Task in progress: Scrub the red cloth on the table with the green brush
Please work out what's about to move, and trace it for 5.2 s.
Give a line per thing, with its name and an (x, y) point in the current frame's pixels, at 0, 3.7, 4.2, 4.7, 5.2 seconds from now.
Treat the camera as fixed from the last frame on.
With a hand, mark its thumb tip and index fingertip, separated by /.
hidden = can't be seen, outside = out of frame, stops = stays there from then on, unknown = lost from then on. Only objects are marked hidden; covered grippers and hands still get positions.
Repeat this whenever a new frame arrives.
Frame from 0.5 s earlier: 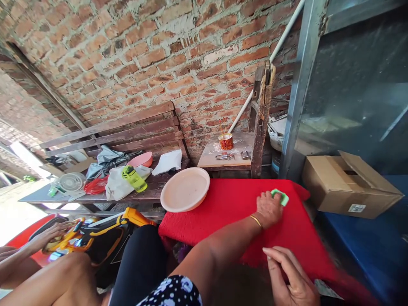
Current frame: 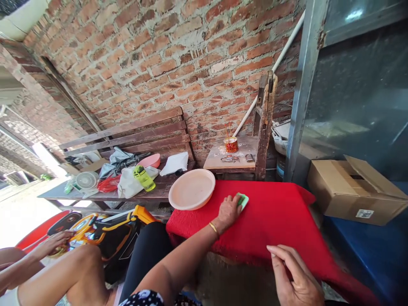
green scrub brush: (242, 201) (259, 246) (235, 217) (219, 210) (224, 216)
left hand: (242, 208)/(242, 197) (264, 261)/(263, 241) (237, 228)/(236, 215) (220, 216)/(219, 206) (227, 223)/(226, 212)

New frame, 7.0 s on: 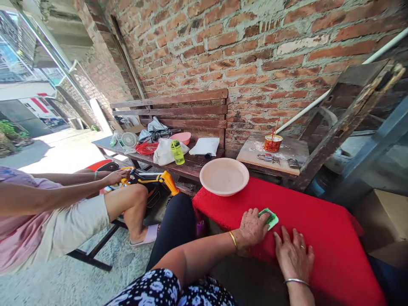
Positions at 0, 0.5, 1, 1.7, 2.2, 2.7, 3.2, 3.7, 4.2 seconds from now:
green scrub brush: (267, 219) (270, 225) (270, 222) (280, 230) (284, 234) (305, 244) (311, 239) (313, 230) (268, 202)
left hand: (270, 228)/(269, 215) (254, 218)/(253, 204) (254, 220)/(254, 207) (252, 216)/(255, 208) (250, 214)/(253, 207) stops
right hand: (280, 235)/(285, 229) (271, 224)/(284, 218) (263, 222)/(275, 214) (274, 232)/(286, 225) (283, 239)/(290, 232) (299, 250)/(311, 245) (306, 245)/(313, 239) (304, 231)/(316, 231) (271, 208)/(275, 205)

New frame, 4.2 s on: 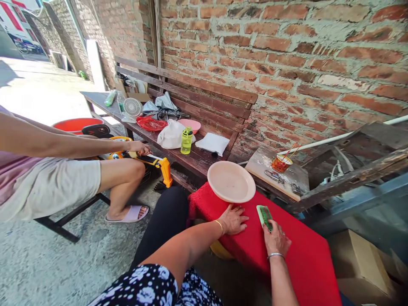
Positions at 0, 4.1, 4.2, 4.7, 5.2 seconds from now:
green scrub brush: (265, 218) (282, 248) (271, 243) (297, 238) (277, 249)
right hand: (267, 225)/(270, 222) (279, 254)/(285, 254) (269, 249)/(273, 247) (296, 241)/(302, 243) (276, 258)/(277, 254)

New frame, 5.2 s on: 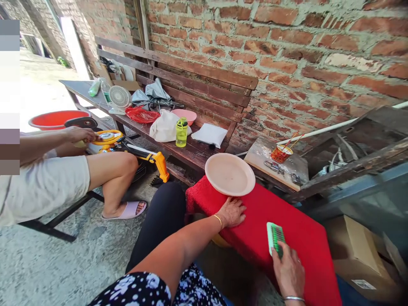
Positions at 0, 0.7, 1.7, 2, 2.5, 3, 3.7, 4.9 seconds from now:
green scrub brush: (276, 239) (320, 281) (278, 255) (295, 252) (269, 241) (281, 234) (246, 233) (317, 231)
left hand: (246, 216)/(245, 210) (245, 216)/(245, 209) (244, 216)/(246, 209) (244, 216)/(246, 209) (244, 214)/(246, 208) (239, 212)/(243, 208) (223, 208)/(229, 209) (223, 208)/(228, 209)
right hand: (275, 247)/(276, 243) (316, 283)/(323, 284) (278, 265)/(279, 259) (298, 264)/(300, 260) (272, 250)/(272, 246) (282, 246)/(280, 238) (249, 246)/(247, 240) (317, 235)/(317, 235)

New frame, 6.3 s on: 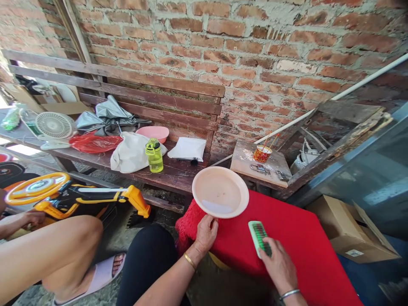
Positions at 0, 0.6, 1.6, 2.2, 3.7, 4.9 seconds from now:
green scrub brush: (259, 238) (240, 246) (277, 254) (266, 254) (266, 234) (304, 252)
right hand: (262, 249)/(262, 243) (244, 257)/(245, 249) (280, 266)/(280, 261) (271, 266)/(268, 260) (272, 248)/(268, 239) (305, 265)/(303, 258)

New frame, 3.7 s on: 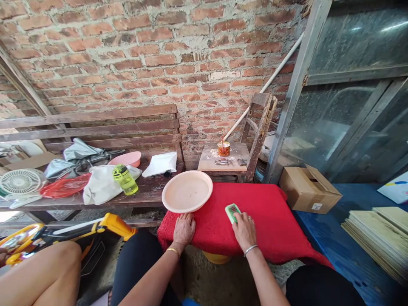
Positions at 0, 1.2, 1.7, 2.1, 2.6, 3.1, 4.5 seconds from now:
green scrub brush: (233, 213) (263, 216) (259, 206) (224, 211) (244, 195) (242, 185) (276, 206)
right hand: (238, 222)/(236, 217) (264, 226)/(264, 221) (260, 211)/(261, 207) (230, 216)/(227, 211) (245, 199)/(245, 195) (244, 190)/(243, 186) (276, 212)/(275, 207)

